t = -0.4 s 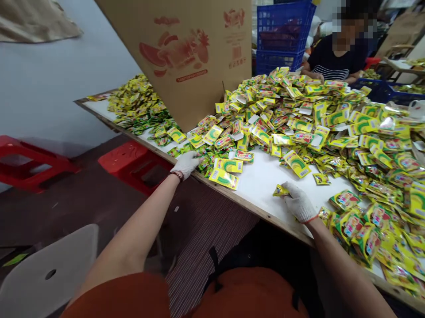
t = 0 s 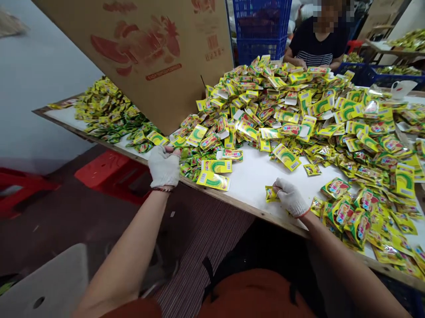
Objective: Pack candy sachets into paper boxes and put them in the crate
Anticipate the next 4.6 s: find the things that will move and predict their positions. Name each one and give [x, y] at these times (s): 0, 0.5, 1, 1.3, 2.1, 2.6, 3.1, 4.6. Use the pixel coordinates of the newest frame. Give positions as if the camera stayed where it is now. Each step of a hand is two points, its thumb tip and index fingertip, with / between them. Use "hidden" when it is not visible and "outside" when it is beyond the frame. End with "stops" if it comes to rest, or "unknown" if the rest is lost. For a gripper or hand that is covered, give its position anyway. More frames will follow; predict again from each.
yellow-green paper candy box: [230, 155] [230, 155] [230, 155] [230, 155] [268, 177] [267, 186] [270, 192] [276, 194]
bunch of yellow candy sachets: [272, 193] [271, 192] [273, 188] [273, 191] [286, 183] [284, 186] [282, 192] hidden
green candy sachet: [175, 151] [263, 190] hidden hidden hidden hidden hidden hidden
left hand: [183, 155]/[178, 154] [268, 187]/[266, 186] [273, 188]/[269, 185] [251, 170]/[253, 169] [270, 184]/[262, 163] [266, 193]/[264, 183] [267, 196]/[269, 187] [274, 192]/[277, 184]
right hand: [275, 190]/[274, 192] [276, 186]/[276, 191] [272, 188]/[273, 181] [270, 189]/[271, 190] [283, 180]/[283, 180] [283, 183]/[285, 187] [279, 189]/[280, 192] [282, 197]/[280, 200]

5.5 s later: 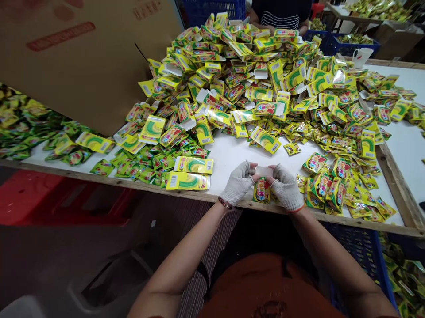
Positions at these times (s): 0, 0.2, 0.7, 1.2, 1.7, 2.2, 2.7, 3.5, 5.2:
yellow-green paper candy box: [262, 188] [260, 190] [259, 192] [269, 186] [322, 187] stops
yellow paper box with green arc: [194, 165] [194, 165] [194, 165] [194, 165] [194, 165] [194, 165] [194, 165] [194, 165] [251, 156]
yellow candy sachet: [275, 195] [275, 195] [275, 195] [278, 192] [280, 190] [267, 188] [266, 176] [264, 178] [268, 174]
green candy sachet: hidden hidden hidden hidden hidden hidden [218, 146] [260, 172] [271, 170]
left hand: [260, 177]/[257, 171] [259, 175]/[258, 177] [258, 182]/[258, 185] [257, 181]/[259, 172] [278, 191]/[276, 189] [205, 154]/[208, 152] [218, 151]/[216, 148] [262, 175]/[260, 174] [249, 177]/[246, 155]
right hand: [266, 177]/[265, 171] [266, 177]/[263, 181] [266, 184]/[261, 182] [282, 177]/[275, 173] [297, 182]/[290, 175] [274, 191]/[271, 187] [266, 180]/[265, 175] [259, 181]/[267, 172] [268, 171]/[267, 170]

